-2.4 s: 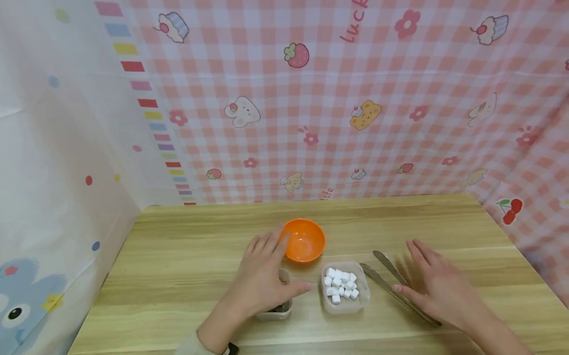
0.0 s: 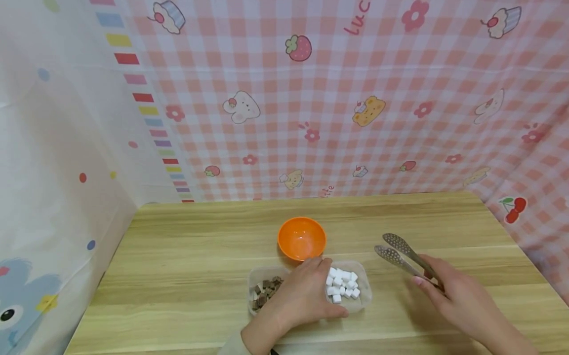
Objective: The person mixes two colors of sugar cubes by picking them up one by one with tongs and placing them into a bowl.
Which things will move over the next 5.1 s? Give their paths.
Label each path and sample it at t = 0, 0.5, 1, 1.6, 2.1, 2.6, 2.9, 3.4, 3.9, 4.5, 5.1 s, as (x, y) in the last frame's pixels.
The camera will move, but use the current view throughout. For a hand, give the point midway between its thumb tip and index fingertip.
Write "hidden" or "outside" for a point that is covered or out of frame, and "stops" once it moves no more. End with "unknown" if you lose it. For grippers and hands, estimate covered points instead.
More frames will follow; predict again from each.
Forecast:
metal tongs: (416, 268) (414, 273) (402, 283) (386, 287) (377, 291) (373, 291) (370, 290) (367, 291) (367, 290) (386, 268) (351, 240)
white sugar cube: hidden hidden hidden hidden hidden hidden hidden hidden (333, 285) (340, 258) (311, 232)
right hand: (408, 265) (402, 273) (390, 279) (373, 284) (368, 289) (367, 291) (364, 289) (361, 287) (360, 287) (377, 266) (341, 239)

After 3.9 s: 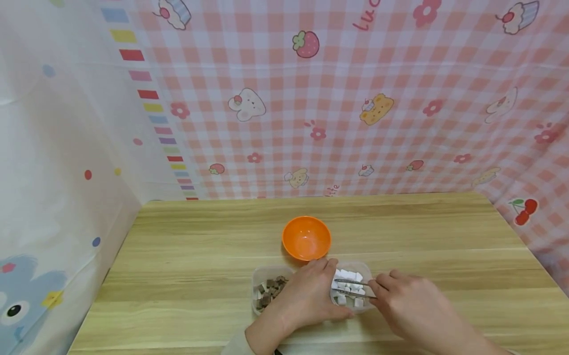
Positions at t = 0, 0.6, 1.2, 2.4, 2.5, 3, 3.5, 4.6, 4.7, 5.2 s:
metal tongs: (373, 292) (393, 271) (357, 241) (392, 267) (393, 271) (391, 280) (382, 279) (382, 274) (383, 274) (394, 267)
white sugar cube: (338, 286) (345, 259) (316, 231) (306, 239) stops
right hand: (366, 289) (384, 268) (347, 239) (382, 263) (382, 266) (380, 278) (382, 279) (380, 276) (380, 277) (382, 267)

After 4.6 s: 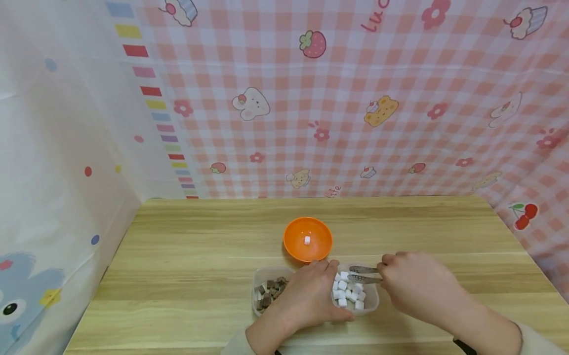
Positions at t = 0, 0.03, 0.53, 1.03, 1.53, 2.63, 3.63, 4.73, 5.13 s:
metal tongs: (384, 276) (385, 276) (397, 270) (372, 246) (352, 242) (394, 256) (382, 280) (371, 283) (373, 283)
white sugar cube: (353, 273) (353, 273) (356, 264) (330, 239) (312, 236) (300, 242) stops
right hand: (383, 279) (383, 279) (385, 270) (363, 248) (343, 244) (383, 255) (384, 280) stops

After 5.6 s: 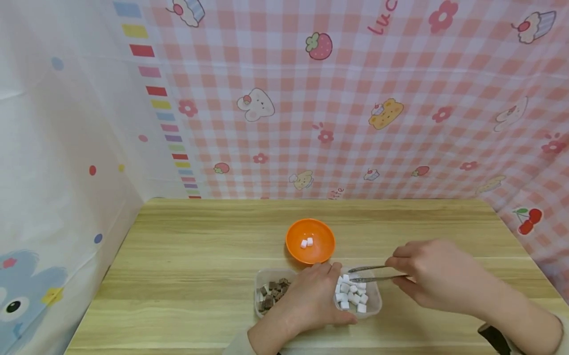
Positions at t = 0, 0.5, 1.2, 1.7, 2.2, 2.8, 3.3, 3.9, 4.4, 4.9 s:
metal tongs: (391, 272) (372, 244) (371, 245) (396, 257) (398, 277) (382, 293) (376, 298) (376, 293) (371, 291) (370, 293)
white sugar cube: (351, 275) (330, 242) (305, 252) stops
right hand: (384, 271) (361, 243) (362, 245) (384, 255) (387, 276) (377, 294) (376, 298) (374, 292) stops

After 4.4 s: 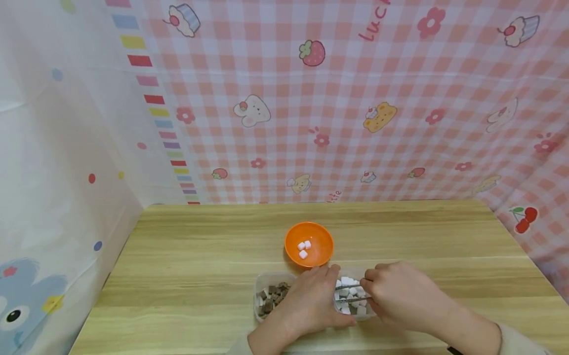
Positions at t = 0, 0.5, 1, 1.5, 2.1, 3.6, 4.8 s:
metal tongs: (369, 292) (368, 294) (372, 292) (392, 280) (364, 248) (396, 283) (378, 292)
white sugar cube: hidden hidden (339, 293) (346, 278) (320, 242) (309, 252) (309, 252)
right hand: (370, 291) (370, 293) (372, 290) (380, 277) (353, 247) (386, 281) (380, 291)

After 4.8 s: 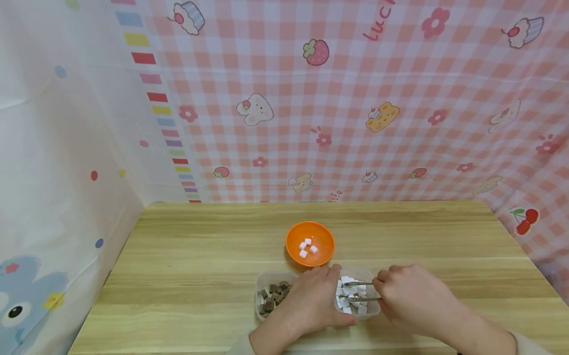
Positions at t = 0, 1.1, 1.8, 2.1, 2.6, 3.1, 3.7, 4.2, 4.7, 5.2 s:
metal tongs: (380, 292) (390, 262) (359, 250) (369, 250) (394, 270) (391, 287) (377, 288) (374, 284) (376, 284) (374, 279)
white sugar cube: (345, 292) (346, 256) (321, 245) (313, 245) stops
right hand: (381, 291) (376, 261) (350, 249) (358, 250) (384, 270) (385, 285) (378, 289) (379, 284) (378, 285) (374, 278)

